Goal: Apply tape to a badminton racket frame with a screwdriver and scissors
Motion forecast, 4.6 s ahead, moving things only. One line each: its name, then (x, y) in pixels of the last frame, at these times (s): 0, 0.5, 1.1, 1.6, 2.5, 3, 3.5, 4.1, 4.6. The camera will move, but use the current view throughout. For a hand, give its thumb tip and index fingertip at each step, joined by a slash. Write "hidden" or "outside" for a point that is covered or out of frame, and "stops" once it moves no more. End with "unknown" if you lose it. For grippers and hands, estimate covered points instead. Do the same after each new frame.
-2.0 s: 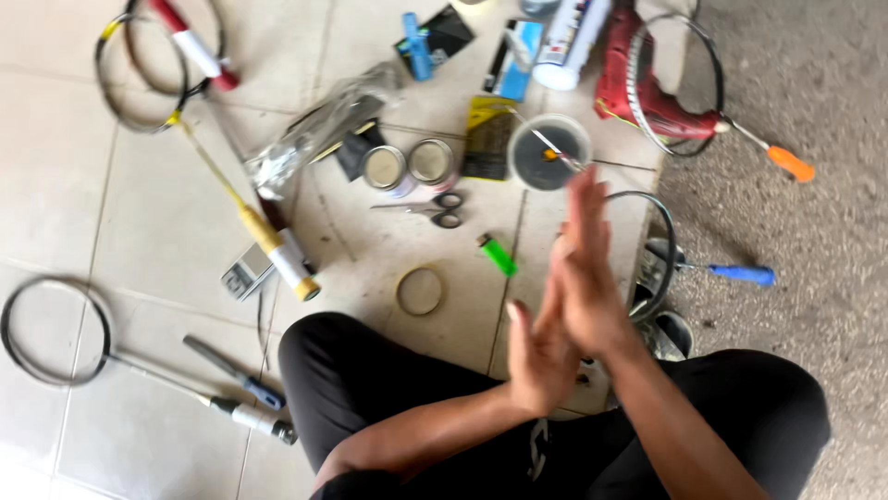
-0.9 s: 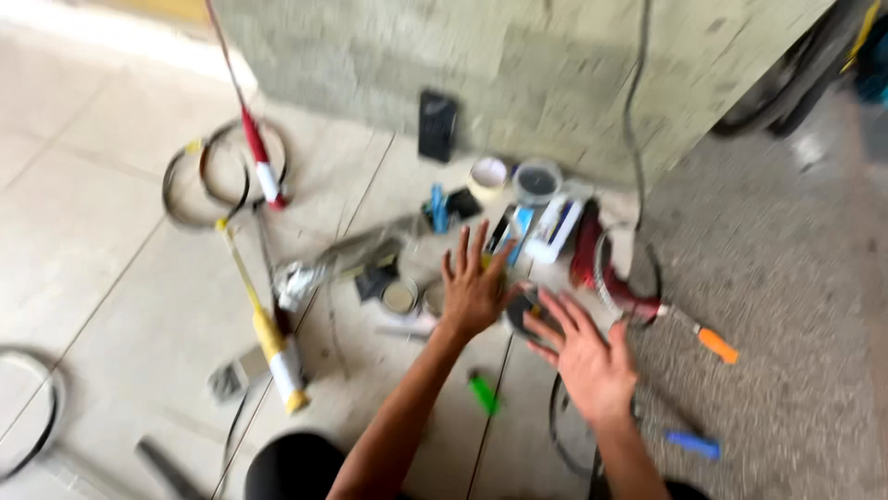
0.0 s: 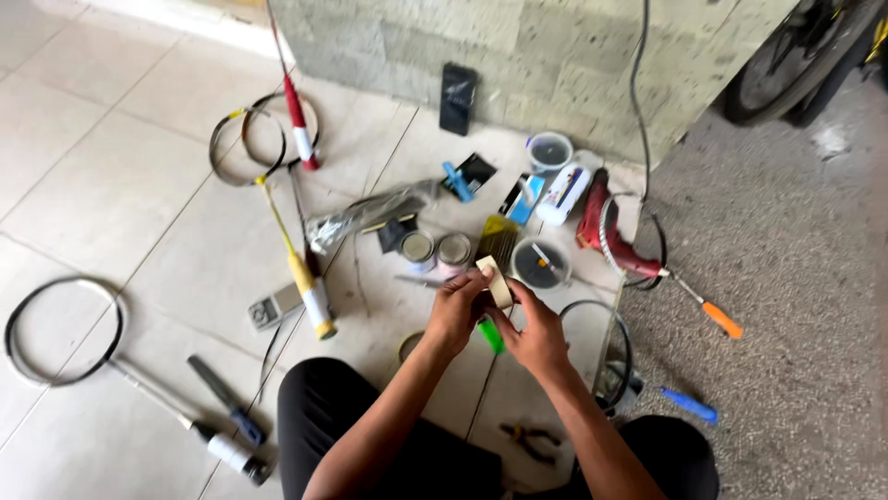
cream masking tape roll: (491, 283) (486, 355) (483, 357) (489, 357) (494, 355) (496, 363) (484, 347) (484, 362) (482, 352)
left hand: (490, 272)/(489, 286) (500, 379)/(494, 319) (489, 378)/(505, 329) (486, 381)/(513, 331) (498, 392)/(515, 331) (496, 396)/(518, 329) (492, 386)/(503, 318) (489, 402)/(507, 334) (495, 394)/(502, 321)
right hand: (490, 314)/(511, 276) (507, 369)/(513, 333) (505, 361)/(503, 354) (517, 358)/(511, 356) (519, 351)/(515, 334) (523, 352)/(522, 357) (535, 339)/(529, 328) (512, 351)/(515, 354) (527, 338)/(521, 322)

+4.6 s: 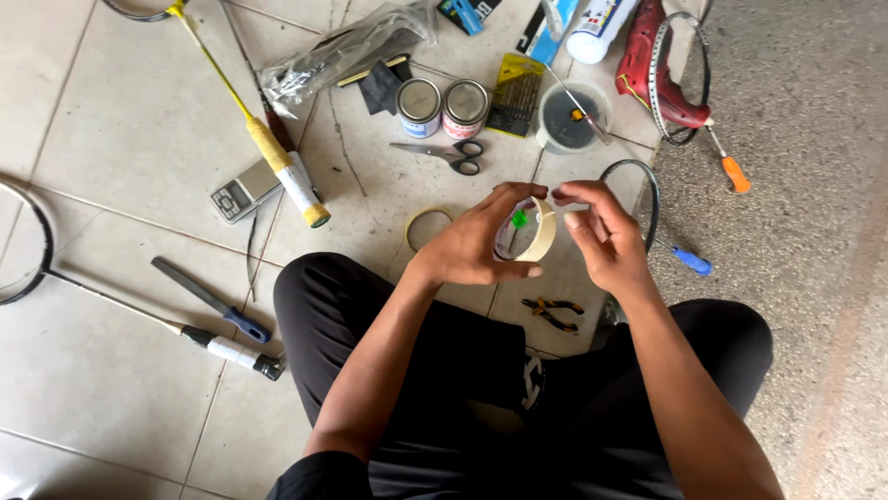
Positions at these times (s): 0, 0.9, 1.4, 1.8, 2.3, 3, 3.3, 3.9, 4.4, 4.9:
cream masking tape roll: (526, 231) (545, 244) (530, 261) (539, 277) (530, 283) (523, 287) (489, 246) (465, 241) (479, 265) (494, 280)
black-handled scissors: (444, 153) (444, 153) (444, 153) (444, 153) (444, 153) (444, 153) (444, 153) (521, 205) (594, 255) (565, 266)
left hand: (540, 277)/(546, 190) (563, 289)/(565, 195) (562, 277)/(554, 210) (570, 291)/(565, 230) (574, 291)/(561, 227) (564, 294)/(583, 216) (516, 254)/(508, 149) (477, 256)/(458, 129) (505, 278)/(509, 162) (531, 292)/(542, 181)
right hand: (575, 209)/(567, 189) (590, 204)/(589, 212) (610, 191)/(610, 200) (612, 197)/(607, 204) (603, 194)/(607, 203) (585, 199)/(588, 202) (506, 168)/(507, 157) (492, 180)/(509, 172) (621, 290)/(600, 272) (592, 295)/(622, 276)

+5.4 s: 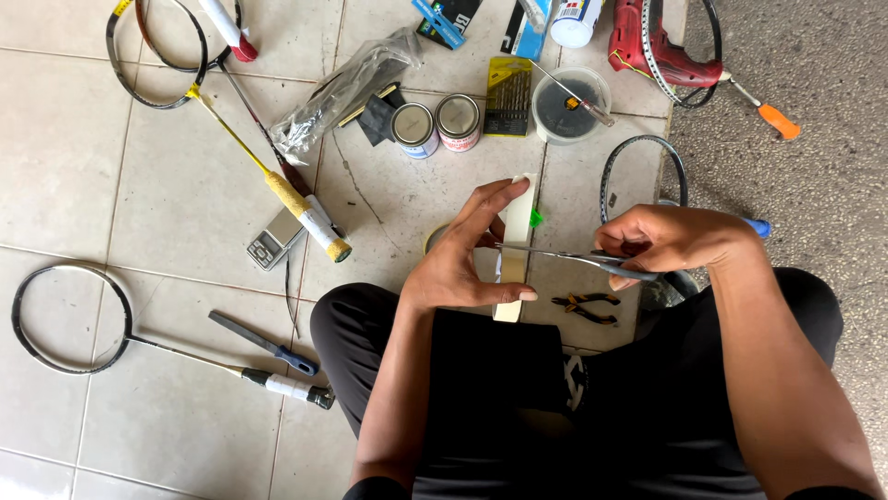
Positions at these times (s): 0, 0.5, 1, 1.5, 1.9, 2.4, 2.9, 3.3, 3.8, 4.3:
cream masking tape roll: (509, 287) (506, 286) (488, 278) (422, 233) stops
black-handled scissors: (580, 258) (578, 256) (579, 252) (508, 255) (515, 268) stops
cut strip of masking tape: hidden hidden (501, 190) (410, 155) (462, 197) (575, 243) (774, 126) (830, 52) outside (841, 222)
black and white racket with orange grip: (724, 75) (724, 75) (724, 75) (724, 75) (724, 75) (724, 75) (724, 75) (729, 67) (797, 74) (718, 270)
left hand: (534, 298)/(525, 183) (527, 293)/(517, 182) (514, 285)/(502, 176) (440, 206)/(404, 150) (446, 197)/(473, 194) (565, 218)/(571, 230) (718, 157)/(736, 172) (712, 2)/outside outside (744, 196)/(783, 167)
right hand: (607, 286)/(636, 257) (604, 282)/(631, 261) (601, 287)/(624, 269) (526, 277)/(534, 262) (519, 265)/(518, 253) (585, 228)/(589, 202) (786, 129)/(785, 119) (845, 46)/(836, 50) outside (857, 213)/(886, 207)

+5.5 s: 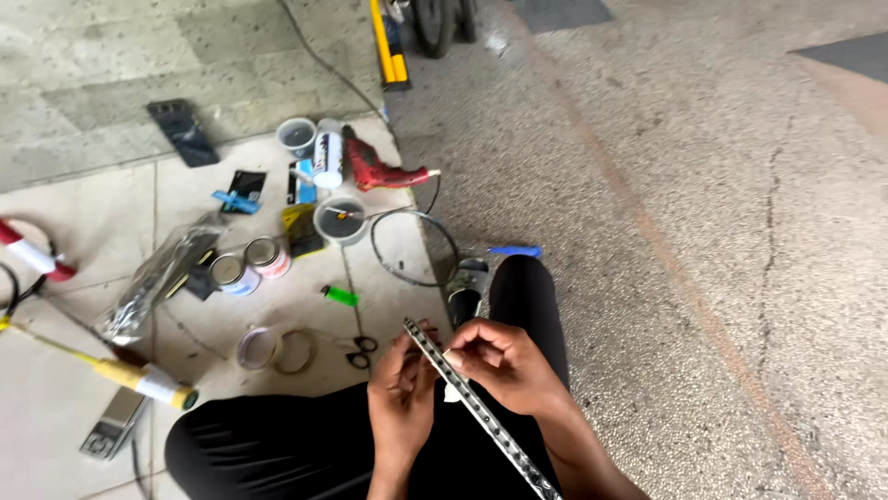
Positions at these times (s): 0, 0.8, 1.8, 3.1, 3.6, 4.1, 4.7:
cut strip of masking tape: (452, 386) (454, 351) (457, 339) (478, 345) (470, 342) (460, 343) (461, 348)
black and white racket with orange grip: (479, 412) (459, 389) (459, 394) (520, 396) (528, 392) (527, 399) (523, 407)
left hand: (431, 357)/(426, 326) (427, 351)/(428, 323) (478, 379)/(431, 319) (477, 374)/(435, 310) (456, 361)/(434, 310) (442, 342)/(434, 309) (439, 335)/(437, 305)
right hand: (452, 358)/(456, 358) (452, 338)/(455, 336) (458, 327)/(462, 324) (478, 324)/(473, 326) (469, 331)/(468, 326) (466, 325)/(463, 323) (459, 328)/(458, 326)

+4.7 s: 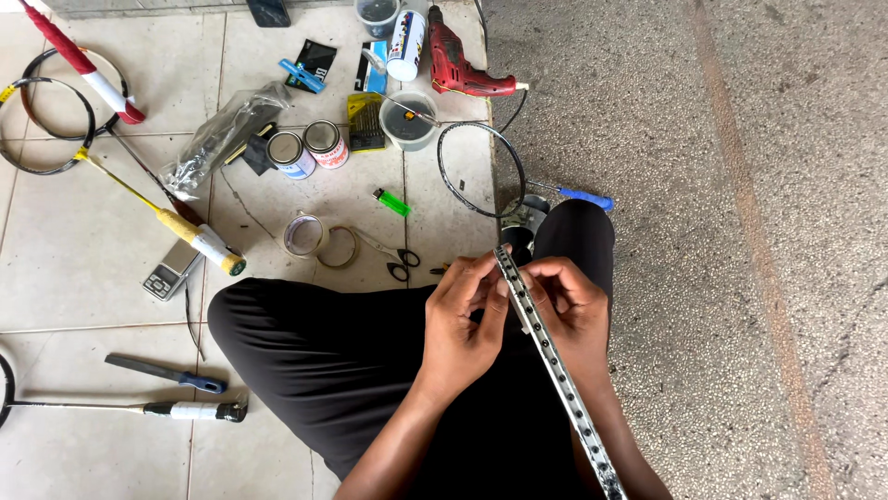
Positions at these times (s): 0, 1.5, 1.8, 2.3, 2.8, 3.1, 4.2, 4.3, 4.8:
left hand: (499, 281)/(505, 248) (497, 277)/(504, 246) (495, 279)/(503, 247) (505, 289)/(503, 249) (502, 289)/(505, 256) (497, 289)/(502, 255) (491, 286)/(499, 255) (490, 285)/(497, 255) (512, 314)/(502, 253)

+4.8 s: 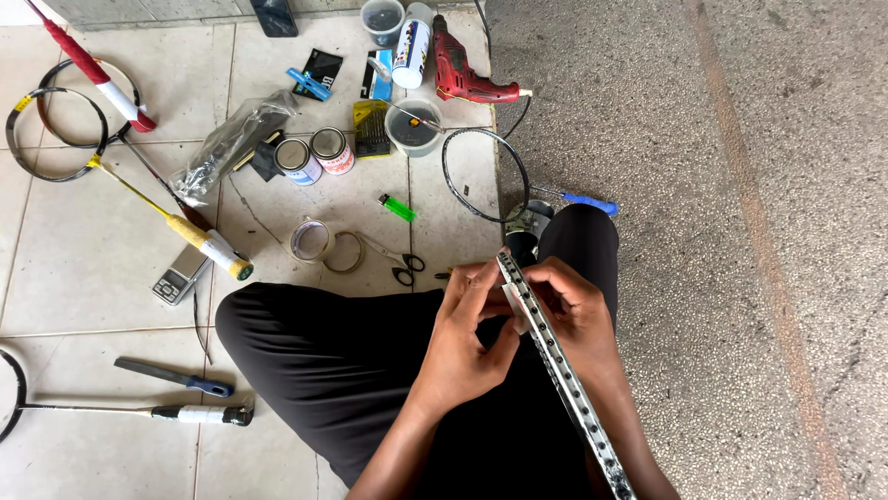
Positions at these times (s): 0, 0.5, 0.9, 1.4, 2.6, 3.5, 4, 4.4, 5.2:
cut strip of masking tape: (515, 306) (524, 295) (518, 302) (514, 304) (489, 318) (472, 310) (459, 310) (464, 301) (381, 249)
black and white racket with orange grip: (562, 368) (552, 378) (554, 380) (545, 388) (550, 373) (532, 359) (518, 362) (522, 339) (426, 283)
left hand: (515, 318)/(505, 257) (520, 336)/(506, 256) (512, 318)/(504, 266) (496, 295)/(492, 257) (486, 290)/(476, 276) (466, 288)/(454, 272) (452, 289)/(442, 273) (462, 303)/(447, 277) (379, 231)/(370, 218)
right hand: (520, 285)/(510, 284) (526, 298)/(514, 287) (514, 317)/(508, 297) (517, 326)/(500, 308) (497, 349)/(491, 338) (478, 334)/(489, 344) (467, 331)/(479, 349) (480, 329)/(486, 344) (427, 140)/(436, 122)

